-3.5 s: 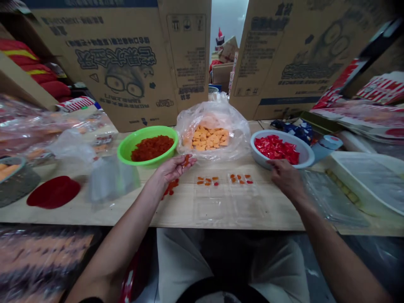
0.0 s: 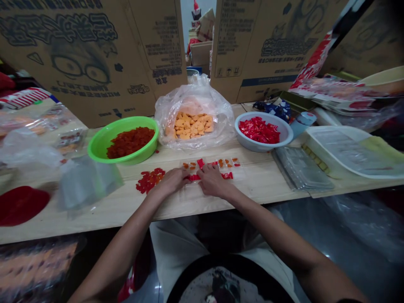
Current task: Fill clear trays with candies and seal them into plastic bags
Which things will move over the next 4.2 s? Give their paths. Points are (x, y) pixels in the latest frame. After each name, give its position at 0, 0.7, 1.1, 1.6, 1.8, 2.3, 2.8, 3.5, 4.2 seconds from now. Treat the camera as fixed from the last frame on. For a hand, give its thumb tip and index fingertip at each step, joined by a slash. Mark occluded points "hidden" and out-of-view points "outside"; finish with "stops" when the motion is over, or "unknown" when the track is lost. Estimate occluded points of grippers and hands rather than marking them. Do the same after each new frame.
handful of red wrapped candies: (198, 172) (198, 171) (198, 173) (215, 161) (224, 159) (202, 173) (196, 173) (191, 174) (191, 174)
right hand: (201, 182)/(200, 177) (207, 170)/(201, 168) (216, 168)/(214, 163) (225, 154)/(219, 154) (232, 150)/(228, 148) (249, 170)/(244, 166) (241, 177)/(231, 173) (201, 167)/(199, 165) (208, 186)/(197, 177)

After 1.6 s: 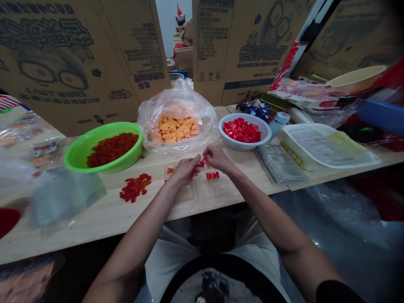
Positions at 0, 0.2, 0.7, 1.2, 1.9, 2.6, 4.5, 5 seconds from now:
handful of red wrapped candies: (201, 164) (208, 161) (188, 176) (183, 177) (179, 177) stops
left hand: (201, 156)/(201, 163) (215, 155)/(213, 157) (191, 159)/(193, 158) (176, 163)/(178, 164) (169, 194)/(177, 185) (177, 167)/(180, 167) (176, 143)/(177, 140) unknown
right hand: (209, 156)/(203, 156) (215, 153)/(210, 151) (233, 170)/(228, 167) (226, 178)/(217, 175) (187, 171)/(185, 169) (194, 189)/(183, 181) (232, 149)/(227, 143) (231, 166)/(225, 163)

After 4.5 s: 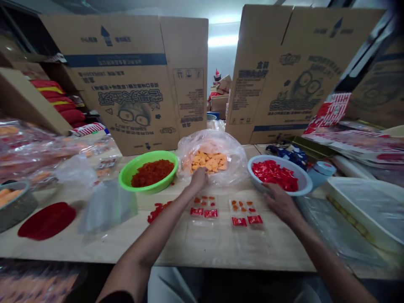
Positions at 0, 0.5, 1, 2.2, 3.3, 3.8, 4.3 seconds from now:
handful of orange mango-shaped candies: hidden hidden hidden (202, 208) (207, 229) stops
right hand: (266, 193)/(260, 185) (264, 213)/(257, 207) (243, 200)/(236, 196) (217, 232)/(211, 225) (226, 196)/(224, 193) (273, 236)/(264, 227) (273, 256)/(259, 241)

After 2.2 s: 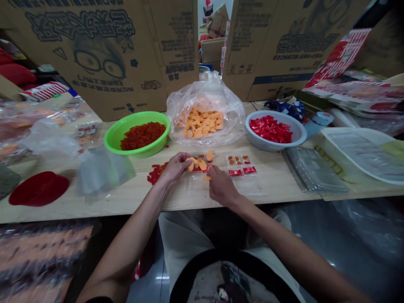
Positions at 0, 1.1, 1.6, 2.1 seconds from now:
handful of orange mango-shaped candies: (199, 163) (204, 181) stops
left hand: (194, 162)/(190, 157) (201, 163)/(207, 161) (242, 188)/(246, 189) (239, 193)/(250, 189)
right hand: (214, 182)/(208, 177) (222, 151)/(220, 149) (263, 180)/(255, 175) (262, 194)/(251, 185)

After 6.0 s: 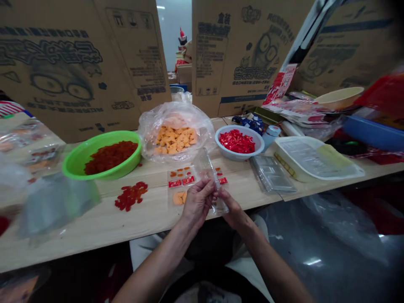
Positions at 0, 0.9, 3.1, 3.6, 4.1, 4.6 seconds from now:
clear tray lid: (207, 178) (206, 175) (210, 173) (209, 174) (211, 172) (216, 182)
thin stack of clear lids: (211, 182) (209, 175) (216, 176) (214, 178) (271, 160) (269, 169)
right hand: (219, 189)/(211, 196) (206, 189)/(204, 170) (220, 186)/(211, 191) (222, 186)/(218, 199) (266, 170)/(266, 159) (257, 174)/(263, 165)

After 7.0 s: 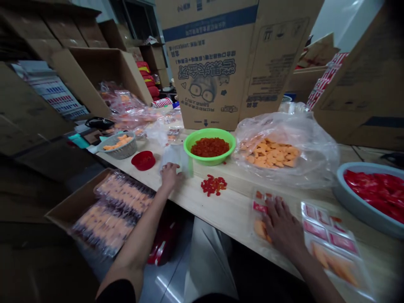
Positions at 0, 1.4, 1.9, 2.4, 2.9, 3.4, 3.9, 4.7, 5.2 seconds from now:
clear compartment tray: (265, 215) (265, 215) (274, 222) (313, 281) (277, 284) (284, 283) (295, 265) (277, 231) (270, 216)
clear packaging bag: (175, 160) (268, 197) (260, 196) (267, 189) (277, 191) (285, 193) (287, 204) (276, 199) (276, 194)
handful of red wrapped candies: (261, 208) hidden (271, 213) (308, 264) (277, 277) (283, 273) (293, 254) (278, 226) hidden
handful of orange mango-shaped candies: (262, 230) (262, 230) (276, 238) outside outside outside outside (283, 252) (266, 234)
left hand: (181, 173)/(181, 169) (255, 217)/(263, 205) (238, 196)/(246, 193) (254, 197)/(262, 194) (260, 188)/(268, 189) (270, 199)/(274, 204) (265, 209)/(289, 204) (264, 262)/(282, 237) (266, 247)/(270, 224)
right hand: (267, 214)/(269, 200) (272, 209)/(271, 204) (283, 218)/(281, 210) (331, 259)/(322, 245) (298, 265)/(275, 232) (307, 265)/(287, 246) (315, 254)/(305, 240) (295, 229)/(292, 216) (266, 228)/(263, 220)

